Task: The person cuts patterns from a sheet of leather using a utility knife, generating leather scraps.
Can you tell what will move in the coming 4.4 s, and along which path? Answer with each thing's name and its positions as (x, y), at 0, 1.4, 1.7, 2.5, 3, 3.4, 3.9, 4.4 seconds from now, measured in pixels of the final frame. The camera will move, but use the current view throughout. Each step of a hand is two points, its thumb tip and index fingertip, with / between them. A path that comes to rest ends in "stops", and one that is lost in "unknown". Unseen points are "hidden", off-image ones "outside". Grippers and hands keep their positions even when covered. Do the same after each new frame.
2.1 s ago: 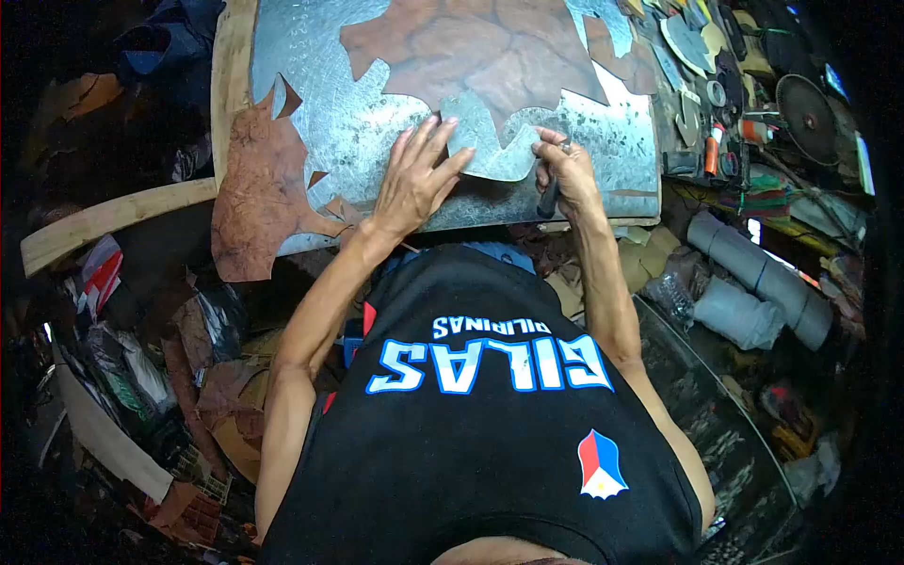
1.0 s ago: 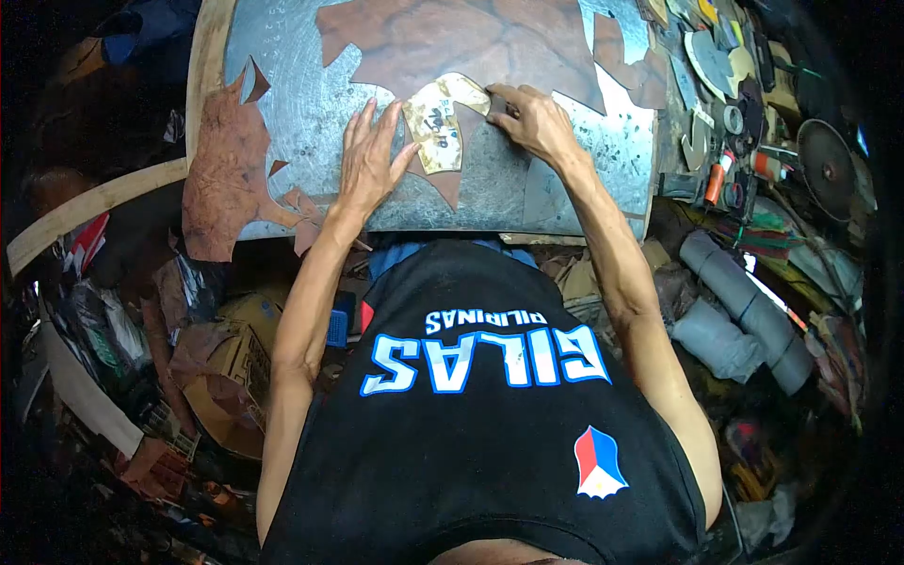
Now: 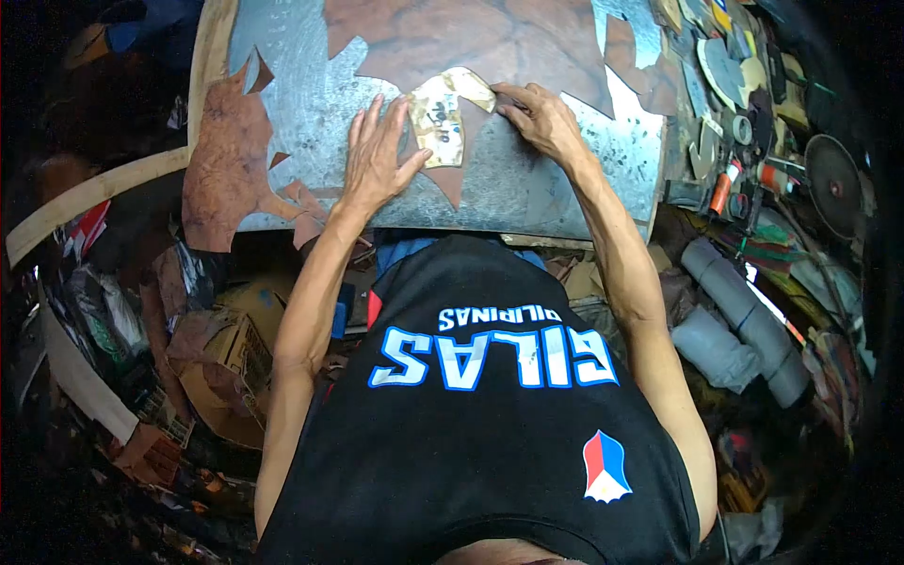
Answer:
dark-handled utility knife: hidden hidden hidden (507, 256) (497, 237) (487, 232) (473, 253) (421, 170)
left hand: (427, 154)/(403, 100) (427, 154)/(416, 114) (429, 155)/(416, 117) unknown
right hand: (504, 108)/(501, 87) (498, 112)/(498, 88) (505, 104)/(507, 86) (514, 211)/(509, 205) (483, 237)/(488, 213) (476, 243)/(490, 211) (471, 267)/(479, 234) (426, 180)/(421, 155)

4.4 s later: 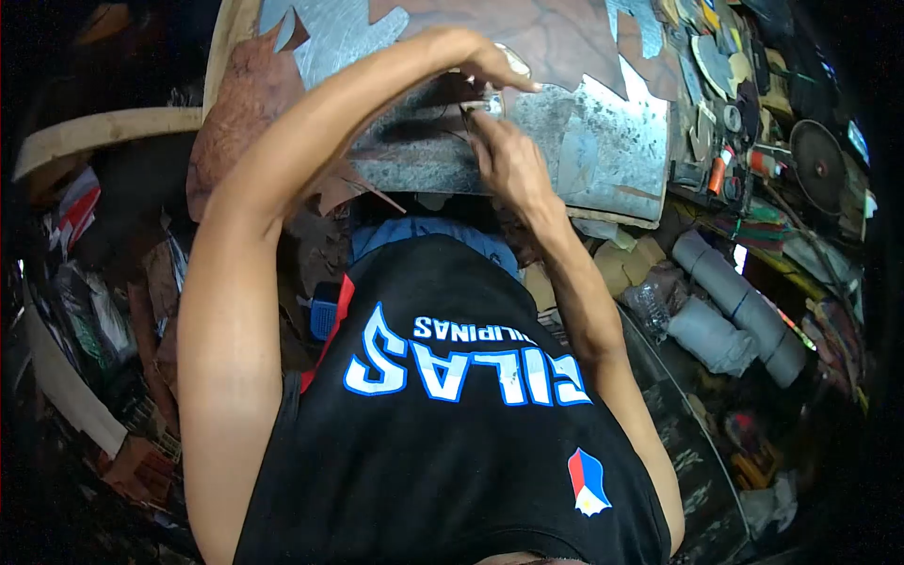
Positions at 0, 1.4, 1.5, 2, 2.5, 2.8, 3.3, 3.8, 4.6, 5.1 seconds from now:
curved stained pattern template: (490, 96) (488, 101) (485, 105) (483, 109) (489, 100) (487, 88) (483, 81) (485, 85) (494, 84) (493, 72)
dark-handled utility knife: (470, 127) (468, 122) (468, 125) (480, 150) (484, 157) (485, 149) (497, 135) (517, 137) (513, 150) (599, 287)
small triangular leather scrap: hidden hidden hidden hidden hidden hidden (489, 152) (489, 152) (483, 153) (561, 242)
left hand: (538, 93)/(494, 84) (545, 115)/(510, 90) (544, 118)/(509, 92) (543, 125)/(507, 98) (474, 93)/(471, 90) (468, 121)/(477, 98) (467, 123)/(480, 92) (467, 120)/(478, 93) (469, 113)/(483, 97) (481, 117)/(493, 91)
right hand: (476, 138)/(471, 113) (472, 136)/(475, 129) (475, 139)/(476, 125) (480, 157)/(482, 144) (486, 165)/(490, 138) (500, 159)/(489, 143) (522, 141)/(500, 131) (535, 145)/(521, 133) (525, 174)/(493, 144) (595, 301)/(590, 268)

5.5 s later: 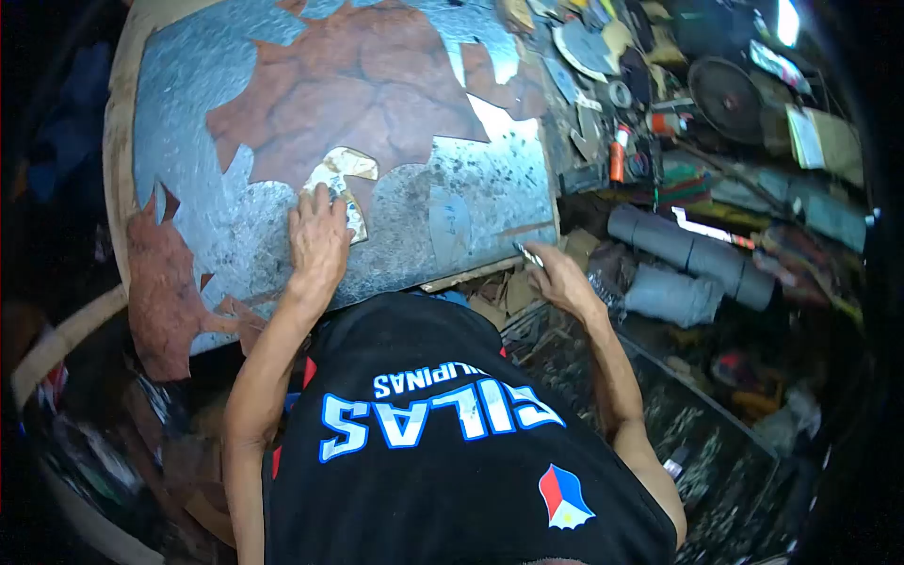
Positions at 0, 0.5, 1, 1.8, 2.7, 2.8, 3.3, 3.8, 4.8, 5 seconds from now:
dark-handled utility knife: (533, 258) (303, 183) (303, 179) (330, 151) (345, 142) (346, 141) (361, 142) (359, 148) (385, 167) (387, 170)
left hand: (348, 232)/(339, 201) (342, 231)/(333, 199) (338, 230)/(332, 201) (332, 225)/(332, 202) (333, 227)/(333, 202) (333, 228)/(333, 201) (333, 227)/(333, 202) (340, 209)/(349, 174) stops
right hand: (532, 267)/(527, 244) (313, 176)/(298, 176) (316, 173)/(302, 174) (339, 142)/(322, 146) (353, 138)/(338, 135) (354, 140)/(341, 136) (367, 141)/(353, 136) (368, 149)/(358, 140) (394, 173)/(389, 163) (394, 175)/(390, 164)

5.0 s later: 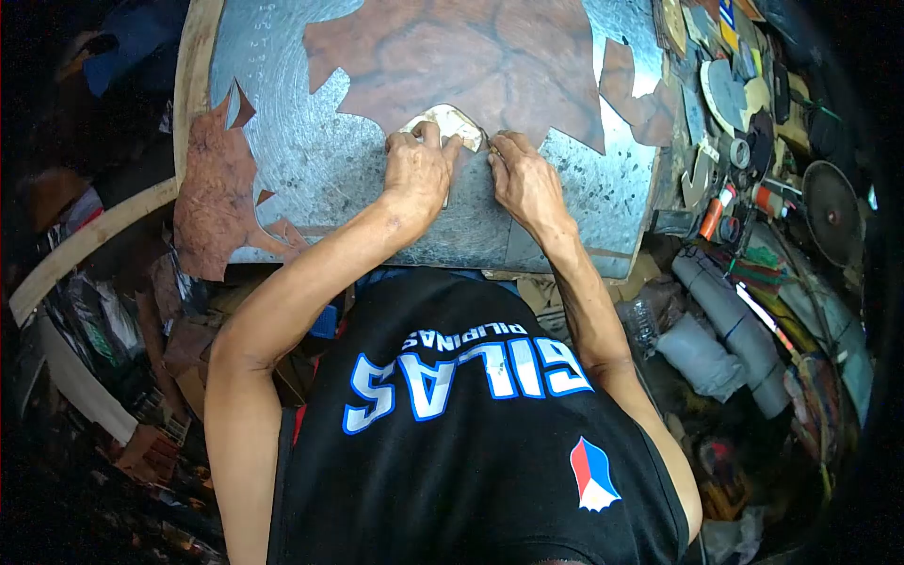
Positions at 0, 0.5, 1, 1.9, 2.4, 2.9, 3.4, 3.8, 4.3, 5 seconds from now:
dark-handled utility knife: (492, 148) (491, 157) (483, 169) (456, 172) (449, 170) (448, 170) (444, 165) (452, 186) (449, 241) (468, 152)
left hand: (425, 171)/(450, 138) (422, 170)/(452, 133) (429, 183)/(458, 135) (428, 185)/(420, 149) (428, 184)/(419, 149) (421, 176)/(417, 152) (422, 175)/(418, 152) (428, 185)/(418, 150) (433, 190)/(422, 150) (437, 193)/(422, 151)
right hand: (497, 157)/(497, 143) (493, 166)/(498, 149) (481, 175)/(492, 160) (456, 175)/(460, 158) (450, 174)/(453, 152) (446, 171)/(452, 154) (443, 166)/(451, 149) (455, 192)/(456, 178) (444, 240)/(454, 229) (487, 154)/(469, 140)

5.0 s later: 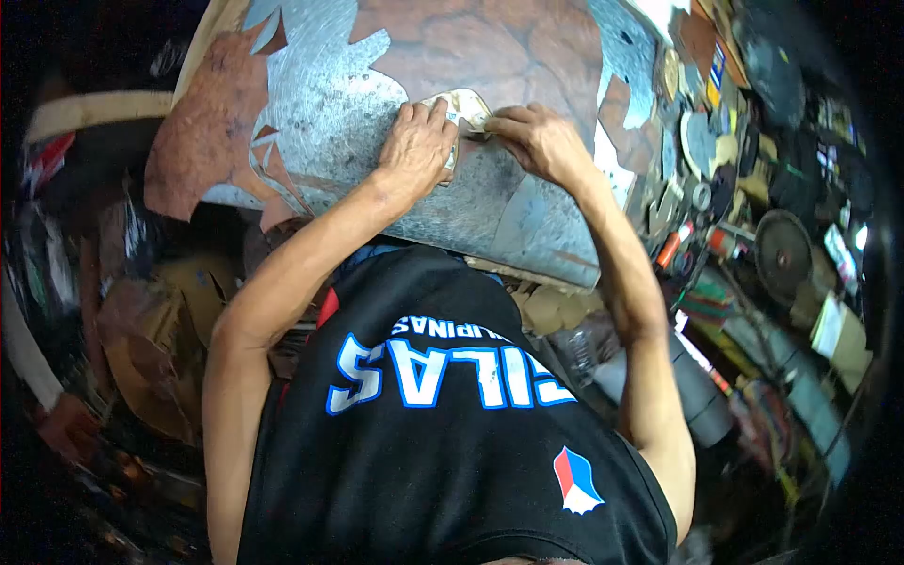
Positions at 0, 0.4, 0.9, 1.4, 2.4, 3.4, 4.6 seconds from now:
curved stained pattern template: (460, 113) (456, 113) (453, 115) (456, 112) (464, 117) (441, 136) (520, 198)
dark-handled utility knife: (489, 134) (475, 114) (466, 112) (482, 121) hidden (450, 198) (560, 246)
large brown leather sheet: (487, 54) (487, 54) (487, 54) (487, 54) (487, 54) (487, 54) (538, 87)
left hand: (443, 170)/(441, 125) (441, 173)/(443, 126) (441, 172)/(445, 130) (443, 172)/(454, 128) (443, 176)/(455, 124) (405, 192)/(425, 143) (490, 110)/(492, 92)
right hand: (505, 139)/(492, 123) (487, 112)/(473, 104) (484, 107)/(467, 99) (493, 124)/(486, 114) (495, 169)/(483, 136) (455, 217)/(456, 205) (541, 243)/(541, 239)

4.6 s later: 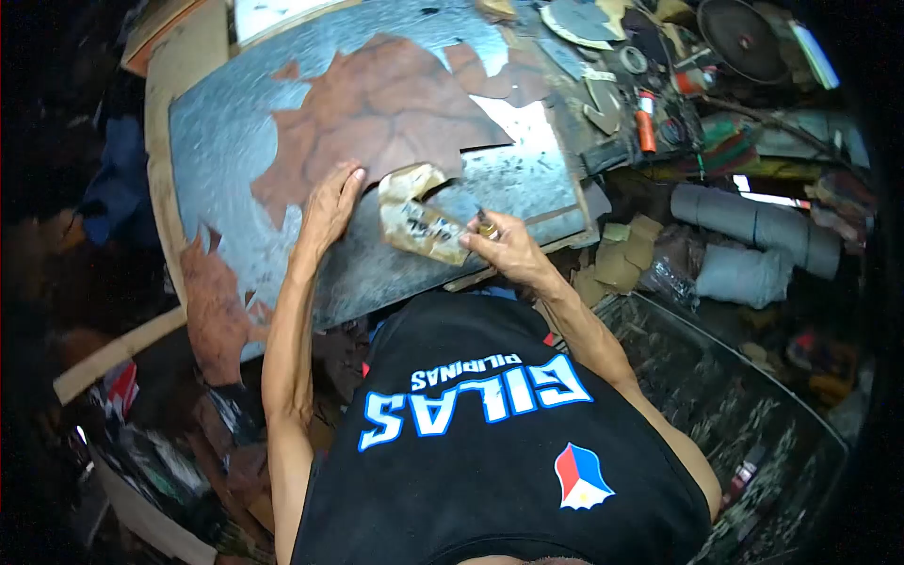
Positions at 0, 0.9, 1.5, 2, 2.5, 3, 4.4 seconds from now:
curved stained pattern template: (417, 219) (502, 216) (547, 215) (538, 220) (536, 219) (536, 219) (527, 227)
dark-handled utility knife: (486, 226) (571, 169) (573, 191) (562, 194) (549, 86) (573, 103) (532, 252)
curved brown leather cutout: hidden hidden (527, 92) (531, 77) (529, 71) (546, 68) (498, 84)
curved brown leather cutout: (487, 78) (487, 78) (487, 78) (487, 78) (481, 69) (472, 36) (437, 47)
left hand: (358, 175)/(355, 159) (531, 186)/(533, 161) (504, 86)/(502, 81) (514, 71)/(508, 71) (467, 65)/(467, 36) (444, 8)/(446, 2) outside
right hand: (463, 237)/(469, 232) (581, 172)/(575, 157) (571, 195)/(560, 187) (563, 198)/(553, 188) (540, 82)/(551, 81) (560, 80)/(559, 77) (538, 262)/(530, 232)

